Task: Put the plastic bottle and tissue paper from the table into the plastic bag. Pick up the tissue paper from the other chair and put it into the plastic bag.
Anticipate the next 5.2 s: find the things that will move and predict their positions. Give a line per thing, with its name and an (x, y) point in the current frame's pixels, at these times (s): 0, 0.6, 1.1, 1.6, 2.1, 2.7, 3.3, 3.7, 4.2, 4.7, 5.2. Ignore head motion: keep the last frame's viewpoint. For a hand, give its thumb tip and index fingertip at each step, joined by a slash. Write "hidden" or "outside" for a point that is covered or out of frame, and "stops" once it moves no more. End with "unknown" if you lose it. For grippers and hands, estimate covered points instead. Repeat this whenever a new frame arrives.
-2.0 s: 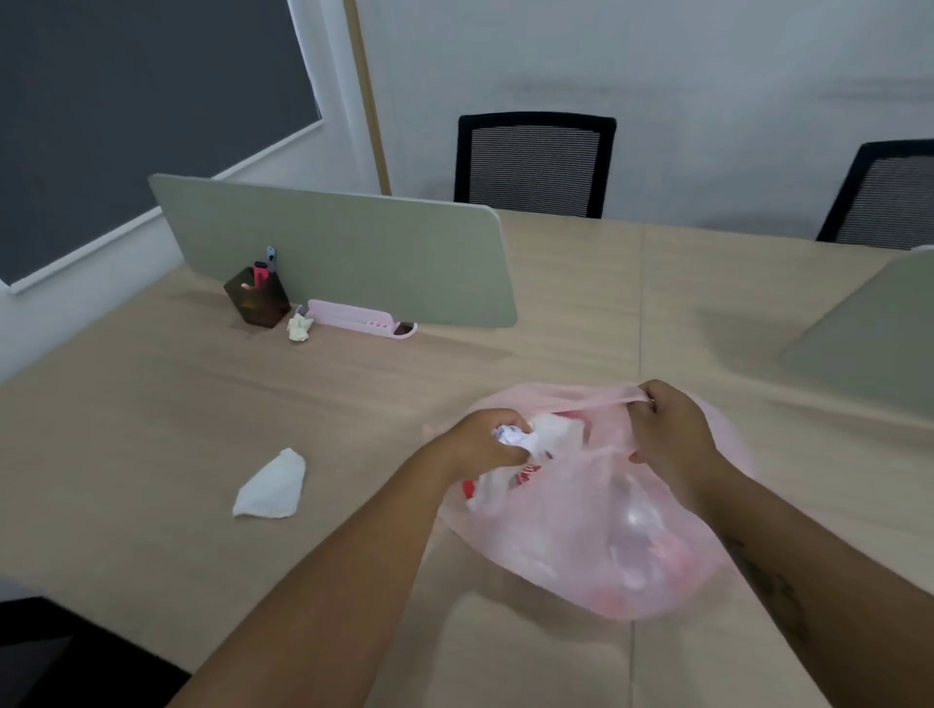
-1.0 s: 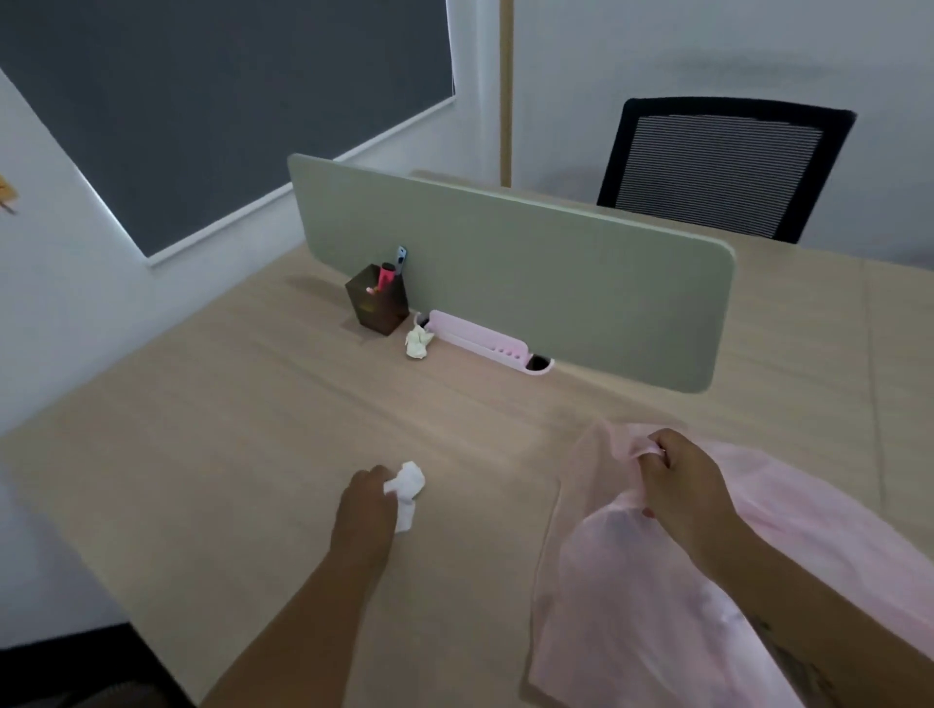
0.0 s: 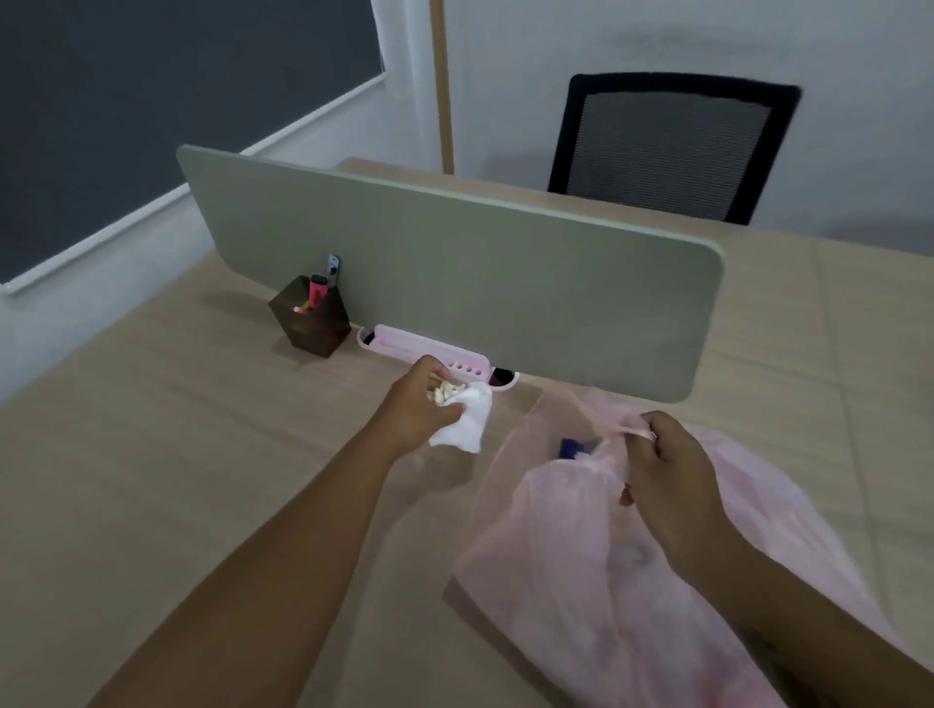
pink plastic bag: (642, 569) outside outside outside outside outside outside outside outside outside outside
left hand: (459, 408)/(449, 387) (714, 584)/(691, 553) (700, 622)/(695, 632) (660, 367)/(616, 434) (831, 700)/outside outside unknown
right hand: (637, 429)/(616, 442) outside outside unknown

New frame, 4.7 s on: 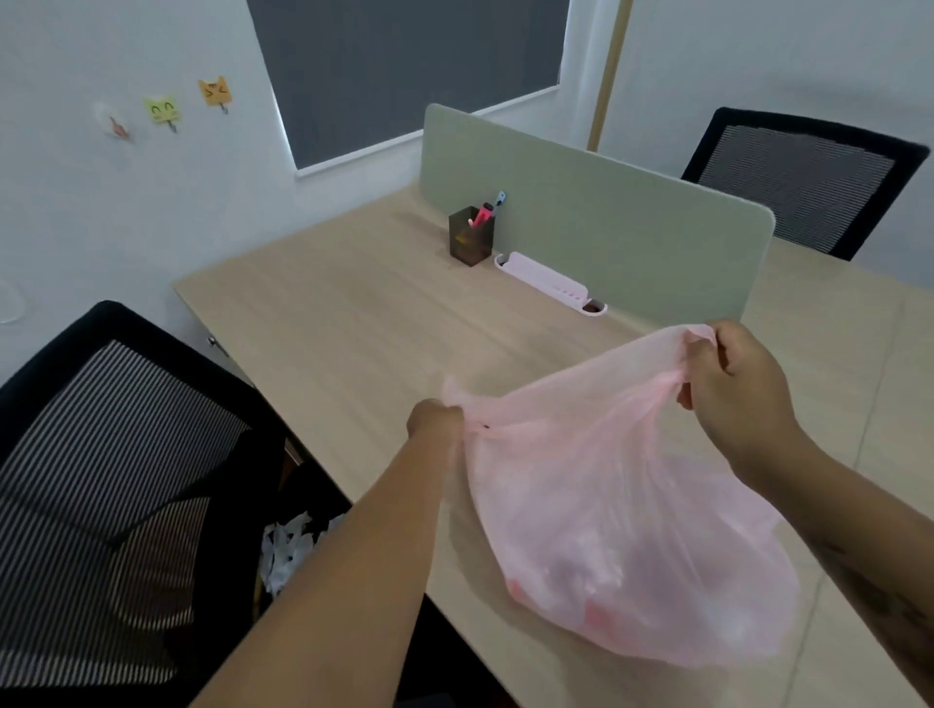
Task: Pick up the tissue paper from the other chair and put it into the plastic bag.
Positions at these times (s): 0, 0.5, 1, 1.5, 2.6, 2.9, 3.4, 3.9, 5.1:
pink plastic bag: (620, 518) (561, 340) (478, 398) (491, 361) (531, 352) (496, 376) (440, 375) (448, 399) (431, 402)
large wad of white tissue: (289, 552) (289, 552) (289, 552) (289, 552) (289, 552) (289, 552) (289, 552) (289, 552) (313, 551)
left hand: (457, 412)/(454, 423) (409, 218)/(413, 208) (392, 297)/(394, 309) (403, 214)/(410, 222) (333, 268)/(344, 264) (312, 338)/(324, 336) (363, 382)/(378, 363) (349, 516)/(353, 483) (359, 572)/(324, 513)
right hand: (701, 337)/(680, 357) (861, 193)/(826, 171) (649, 403)/(669, 421) (616, 314)/(636, 308) (699, 187)/(678, 205) (566, 286)/(568, 319) (496, 298)/(483, 327) (447, 388)/(448, 408) (438, 462)/(441, 458)

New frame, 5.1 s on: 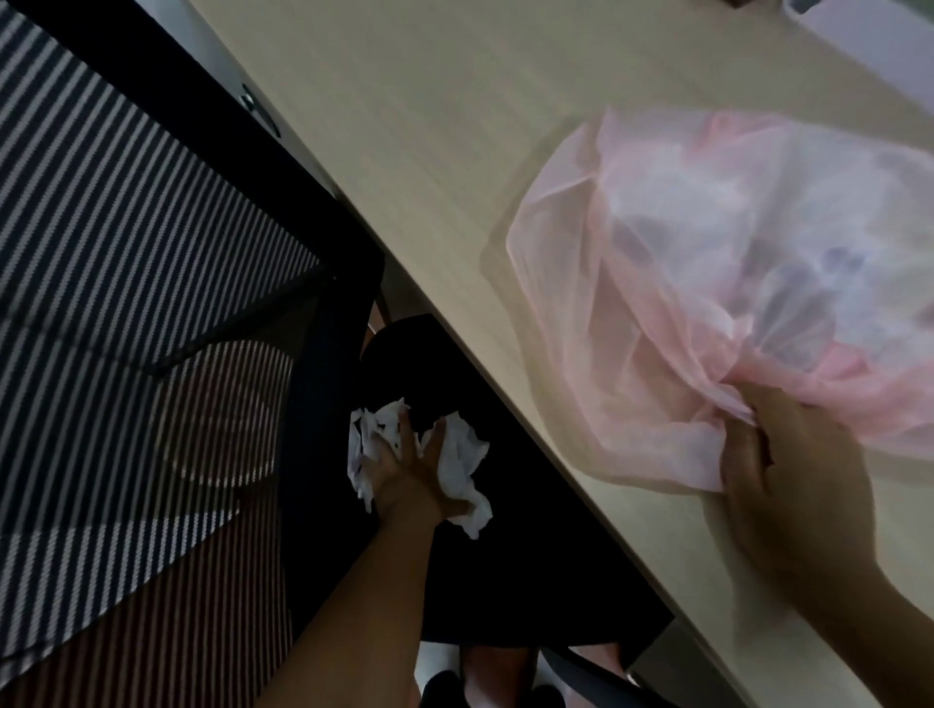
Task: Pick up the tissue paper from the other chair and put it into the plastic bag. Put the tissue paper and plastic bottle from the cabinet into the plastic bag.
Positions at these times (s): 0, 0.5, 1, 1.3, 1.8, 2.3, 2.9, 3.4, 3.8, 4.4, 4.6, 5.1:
pink plastic bag: (722, 292) (707, 291) (737, 289) (786, 302) outside outside outside outside hidden outside outside outside
black mesh office chair: (248, 409) (248, 409) (248, 409) (248, 409) (248, 409) (248, 409) (248, 409) (248, 409) (248, 409) (288, 436) (276, 454) (322, 495)
large wad of white tissue: (423, 464) (424, 463) (461, 457) (446, 466) (590, 283) outside outside hidden hidden hidden hidden hidden
left hand: (484, 498)/(431, 410) (461, 479)/(428, 441) (461, 478)/(465, 445) (444, 472)/(436, 442) (565, 274)/(569, 267) outside (625, 267)/(591, 183) unknown
right hand: (742, 421)/(716, 402) (738, 421)/(722, 400) (737, 415)/(717, 403) (739, 424)/(722, 396) outside unknown

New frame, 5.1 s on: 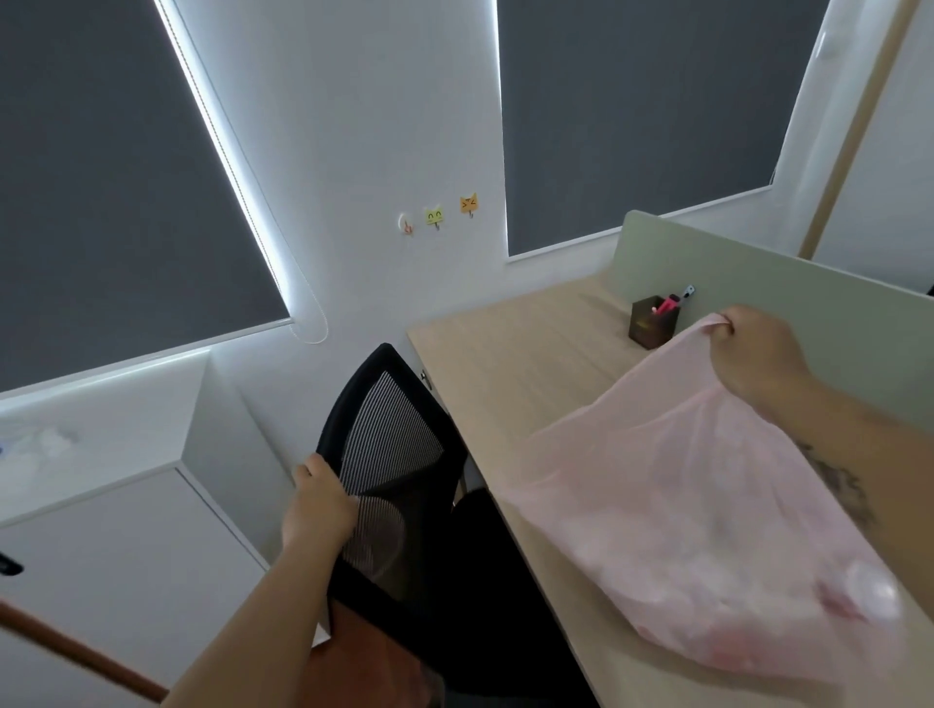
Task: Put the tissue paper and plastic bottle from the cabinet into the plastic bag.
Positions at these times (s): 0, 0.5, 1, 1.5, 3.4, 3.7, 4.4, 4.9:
pink plastic bag: (708, 518) (641, 519) (620, 499) (610, 414) outside outside outside outside
black mesh office chair: (409, 518) (445, 515) (435, 467) (460, 529) hidden hidden hidden hidden
spread-out crumpled white tissue: (37, 453) (37, 453) (37, 453) (37, 453) (37, 453) (37, 453) (40, 475) outside
left hand: (355, 497)/(322, 475) (413, 520)/(382, 501) (477, 495)/(434, 477) (451, 444)/(456, 449) unknown
right hand: (727, 322)/(720, 342) (647, 312)/(639, 333) (620, 291)/(613, 316) (681, 149)/(669, 183) outside outside (45, 448)/(48, 444) outside

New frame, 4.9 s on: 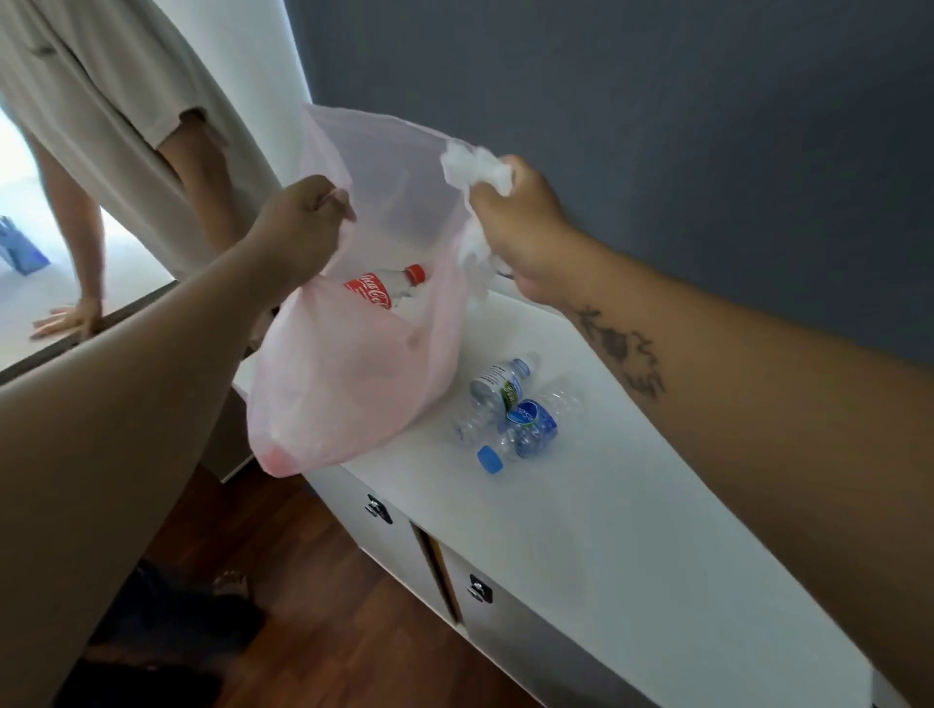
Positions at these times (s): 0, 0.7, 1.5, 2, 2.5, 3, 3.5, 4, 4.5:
pink plastic bag: (372, 321) (361, 325) (370, 320) (353, 325) (366, 321) (382, 325) (366, 327) (353, 339) (394, 307)
spread-out crumpled white tissue: (476, 197) (362, 293) (362, 293) (362, 293) hidden hidden hidden hidden hidden
blue-label plastic bottle: (528, 429) (528, 429) (518, 430) (408, 173) (387, 301) stops
green-label plastic bottle: (496, 394) (496, 394) (496, 394) (496, 394) (496, 394) (484, 398) (507, 152) (352, 244) hidden
left hand: (337, 192)/(354, 219) (278, 203)/(298, 235) (334, 222)/(344, 243) (272, 186)/(274, 220) (296, 207)/(293, 238) (351, 242)/(350, 269) (306, 210)/(308, 241) (264, 195)/(270, 228) (301, 165)/(302, 192)
right hand: (480, 191)/(471, 185) (378, 232)/(385, 221) (535, 454)/(511, 403) (421, 212)/(422, 140) (488, 182)/(494, 172) (493, 428)/(479, 381) (505, 197)/(527, 140) (374, 260)/(367, 179) (574, 211)/(570, 209)

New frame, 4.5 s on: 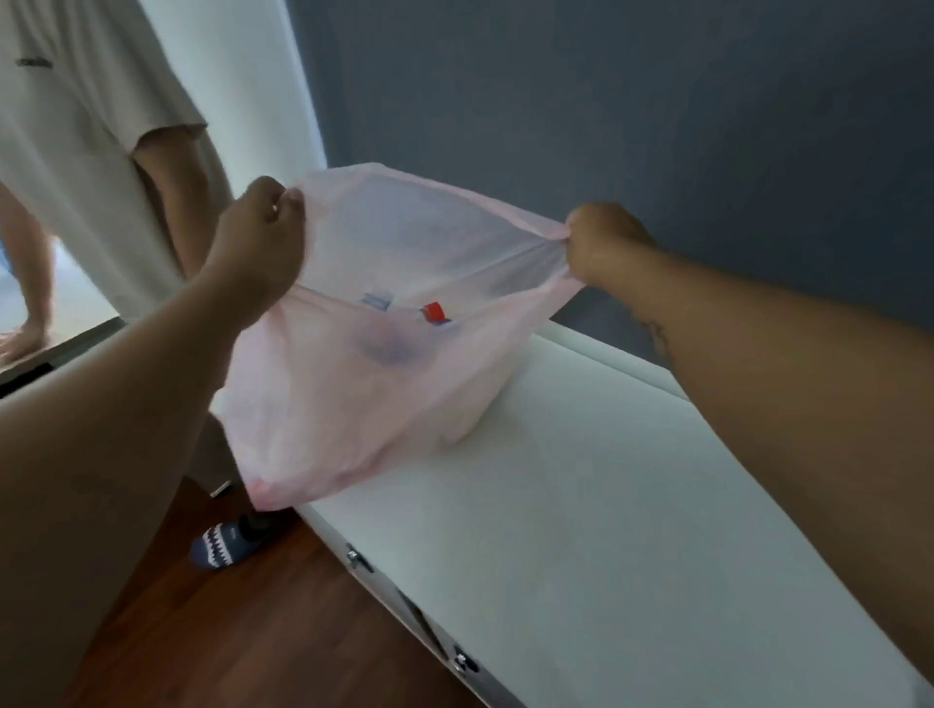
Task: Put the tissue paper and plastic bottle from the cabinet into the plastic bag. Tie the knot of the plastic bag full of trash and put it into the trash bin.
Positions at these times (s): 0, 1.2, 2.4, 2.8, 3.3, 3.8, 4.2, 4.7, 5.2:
pink plastic bag: (387, 343) (678, 377) (609, 418) (608, 431) (612, 444) (608, 454) (611, 467) stops
left hand: (287, 189)/(290, 217) (581, 190)/(597, 200) (577, 238)/(588, 244) (621, 254)/(629, 291) (629, 265)/(635, 319) (653, 297)/(631, 263) (634, 352)/(641, 354) (633, 297)/(662, 323) (649, 324)/(677, 336)
right hand: (589, 243)/(584, 240) outside outside/(834, 376) (818, 360)/(768, 357) (815, 365)/(769, 356) (768, 363)/(747, 352) (820, 405)/(768, 393) (779, 379)/(738, 375) (775, 385)/(740, 377)

